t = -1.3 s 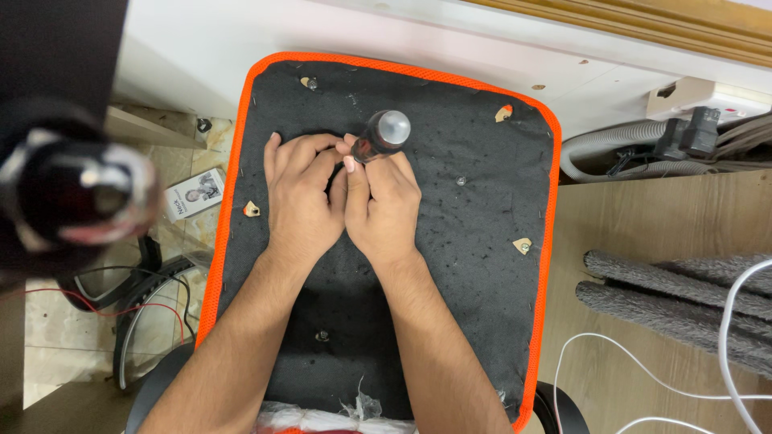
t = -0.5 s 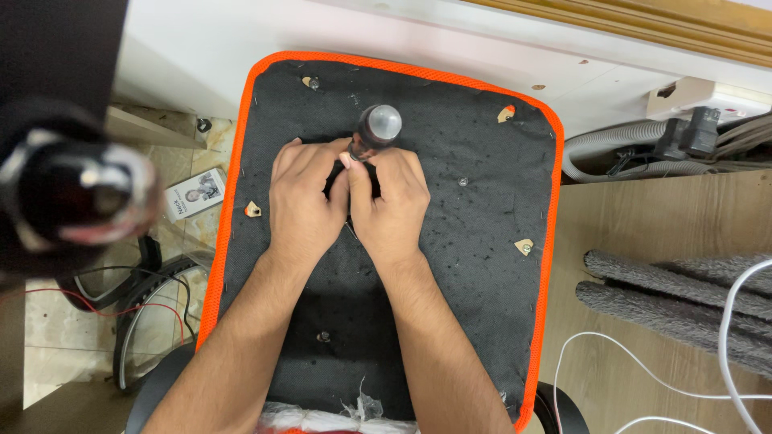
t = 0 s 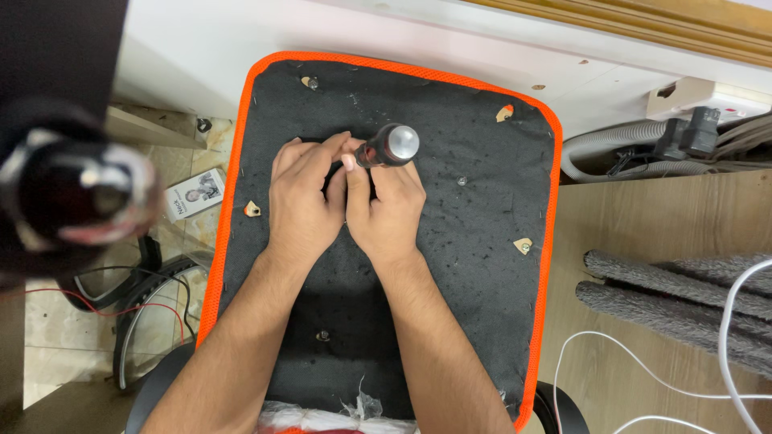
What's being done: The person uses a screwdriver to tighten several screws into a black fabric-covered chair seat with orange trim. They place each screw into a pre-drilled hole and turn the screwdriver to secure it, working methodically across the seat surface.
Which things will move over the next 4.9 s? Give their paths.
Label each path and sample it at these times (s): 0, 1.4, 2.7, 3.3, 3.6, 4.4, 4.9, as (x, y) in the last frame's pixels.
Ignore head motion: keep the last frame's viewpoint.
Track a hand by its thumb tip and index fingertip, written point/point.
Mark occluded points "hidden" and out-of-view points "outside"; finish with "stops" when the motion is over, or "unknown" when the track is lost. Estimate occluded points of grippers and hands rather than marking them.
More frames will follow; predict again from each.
red and black screwdriver: (382, 148) (375, 129) (387, 128) (383, 136) (359, 145) (365, 117) (354, 114)
left hand: (344, 169)/(347, 136) (343, 170)/(346, 138) (330, 178)/(332, 134) (334, 177)/(324, 131) (340, 177)/(326, 134) (343, 185)/(326, 128) (345, 186)/(335, 139)

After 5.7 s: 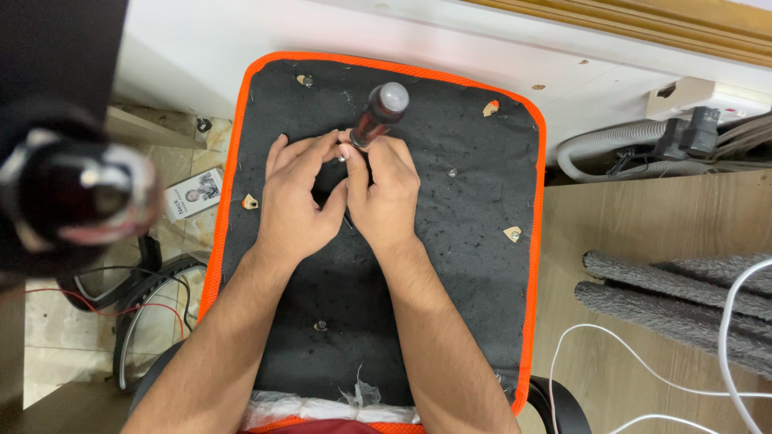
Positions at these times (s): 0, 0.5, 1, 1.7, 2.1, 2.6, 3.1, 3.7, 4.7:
red and black screwdriver: (376, 118) (377, 131) (393, 124) (392, 135) (377, 137) (372, 140) (378, 149) (349, 135) (359, 125)

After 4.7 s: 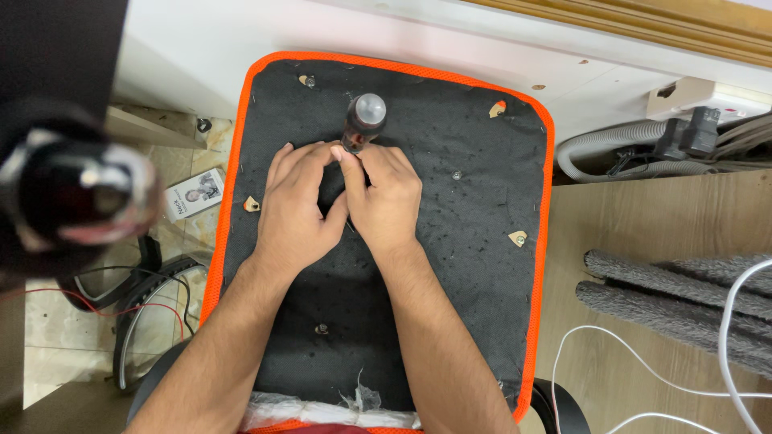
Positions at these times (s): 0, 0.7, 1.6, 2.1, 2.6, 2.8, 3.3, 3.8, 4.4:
red and black screwdriver: (361, 125) (360, 136) (355, 146) (359, 146) (347, 160) (367, 147) (355, 170) (352, 176) (352, 166)
left hand: (347, 193)/(334, 146) (347, 195)/(338, 159) (346, 206)/(347, 173) (345, 207)/(347, 176) (345, 207)/(347, 178) (347, 206)/(346, 171) (340, 179)/(337, 166) (345, 166)/(344, 168) (342, 168)/(342, 169)
right hand: (339, 150)/(349, 159) (342, 154)/(350, 158) (341, 161)/(342, 152) (343, 162)/(344, 156) (340, 162)/(342, 163) (336, 159)/(348, 162) (335, 165)/(339, 159) (340, 170)/(350, 138) (340, 169)/(341, 154)

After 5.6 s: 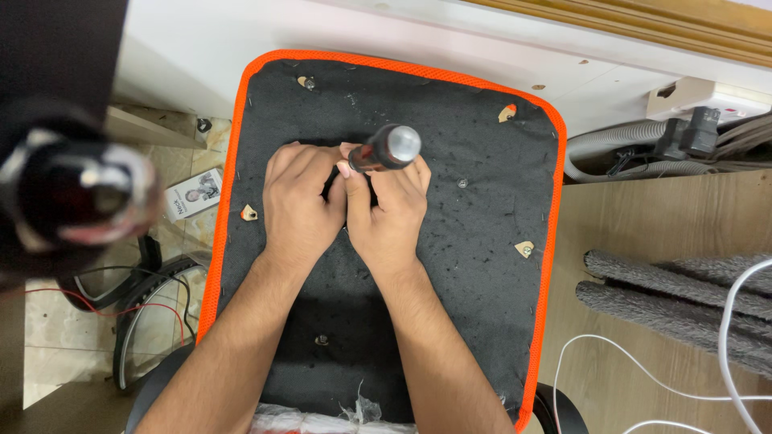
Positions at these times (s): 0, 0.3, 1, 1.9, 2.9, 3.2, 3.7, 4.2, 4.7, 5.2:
red and black screwdriver: (380, 151) (464, 182) (587, 199) (588, 193) (538, 193) (541, 188) (525, 180) (505, 169) (547, 167) (511, 161)
left hand: (345, 166)/(346, 158) (344, 167)/(346, 154) (356, 183)/(353, 166) (439, 251)/(442, 217) (450, 230)/(460, 191) (453, 232)/(466, 195) (451, 232)/(465, 193) (450, 232)/(463, 194) (460, 235)/(467, 189) (454, 231)/(463, 188)
right hand: (345, 165)/(344, 156) (378, 161)/(372, 154) (510, 195)/(510, 193) (509, 197)/(520, 190) (483, 183)/(486, 183) (485, 182)/(488, 181) (481, 182)/(478, 181) (472, 180)/(466, 175) (492, 178)/(516, 154) (481, 178)/(505, 161)

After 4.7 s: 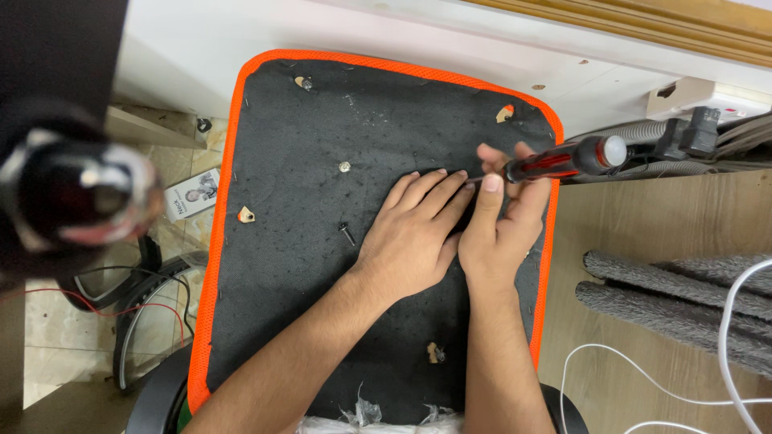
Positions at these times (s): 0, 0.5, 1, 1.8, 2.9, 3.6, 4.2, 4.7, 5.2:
red and black screwdriver: (549, 164) (514, 158) (506, 160) (537, 153) (544, 163) (540, 154) (536, 161) (533, 171) (527, 169)
right hand: (494, 175)/(518, 151) (483, 175)/(507, 158) (475, 177)/(514, 157) (498, 172)/(535, 149) (601, 184)/(539, 143) (623, 158)/(561, 133) (602, 157)/(544, 143) (610, 169)/(556, 161) (593, 165)/(555, 148)

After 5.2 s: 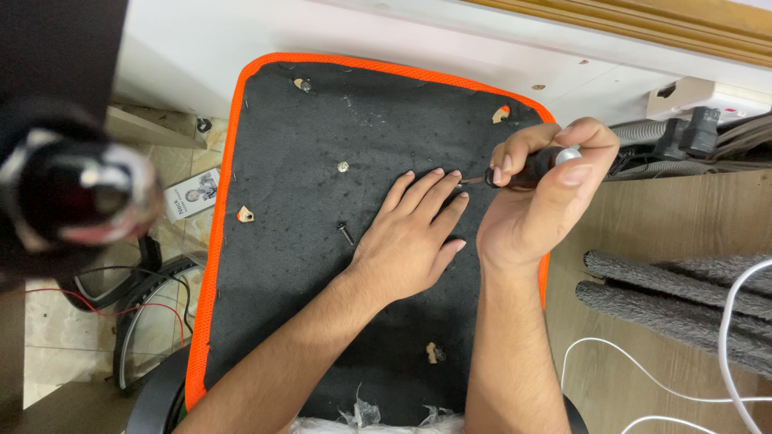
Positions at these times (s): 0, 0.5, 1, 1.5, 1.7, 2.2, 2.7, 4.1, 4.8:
right hand: (590, 166)/(552, 150) (601, 164)/(529, 153) (611, 180)/(532, 158) (627, 193)/(552, 158) (609, 193)/(554, 160) (633, 202)/(549, 162) (596, 209)/(534, 170) (474, 178)/(478, 178) (475, 177)/(480, 180)

